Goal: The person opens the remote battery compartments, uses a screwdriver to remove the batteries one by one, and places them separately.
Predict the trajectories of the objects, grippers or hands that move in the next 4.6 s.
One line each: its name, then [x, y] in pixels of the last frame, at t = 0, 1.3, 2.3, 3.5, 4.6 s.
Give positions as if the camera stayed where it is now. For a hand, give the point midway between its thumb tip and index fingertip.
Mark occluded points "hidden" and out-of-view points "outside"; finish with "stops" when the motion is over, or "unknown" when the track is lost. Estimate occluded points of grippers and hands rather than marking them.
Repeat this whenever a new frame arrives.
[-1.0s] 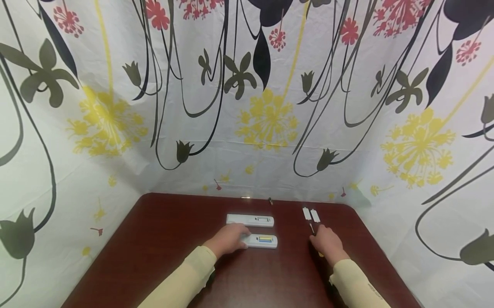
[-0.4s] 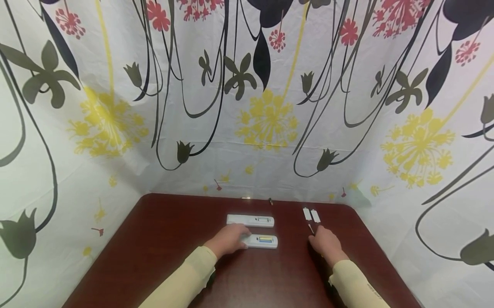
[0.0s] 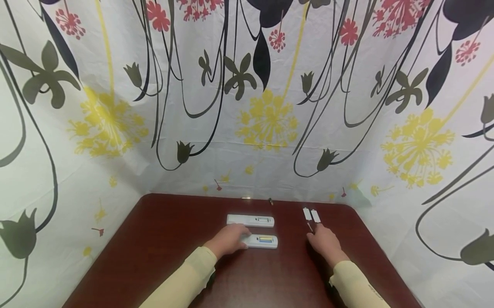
yellow-handled screwdriver: [316, 239] [296, 235] [285, 236] [278, 228] [282, 220]
right hand: [319, 233] [296, 235] [286, 243] [282, 233] [281, 226]

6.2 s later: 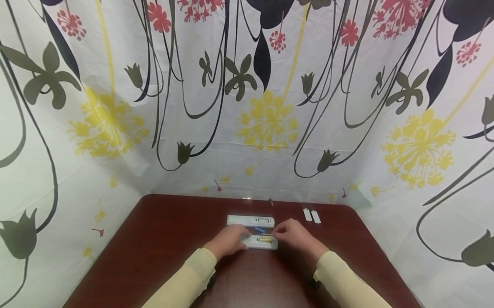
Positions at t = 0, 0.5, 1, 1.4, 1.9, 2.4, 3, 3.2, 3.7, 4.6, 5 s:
yellow-handled screwdriver: [278, 233] [287, 236] [284, 233] [278, 230] [271, 228] [280, 231] [282, 232] [282, 230] [277, 219] [274, 222] [274, 222]
right hand: [277, 237] [284, 241] [282, 239] [280, 235] [275, 232] [283, 236] [284, 238] [283, 233] [275, 222] stops

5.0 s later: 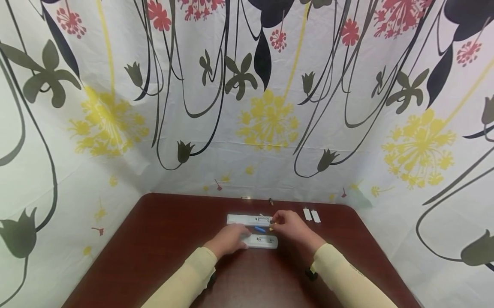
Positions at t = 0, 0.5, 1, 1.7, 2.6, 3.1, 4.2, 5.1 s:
yellow-handled screwdriver: [274, 222] [275, 226] [283, 228] [293, 231] [309, 234] [315, 237] stops
right hand: [276, 225] [277, 225] [284, 226] [294, 226] [310, 230] [316, 231] [318, 236] [318, 239]

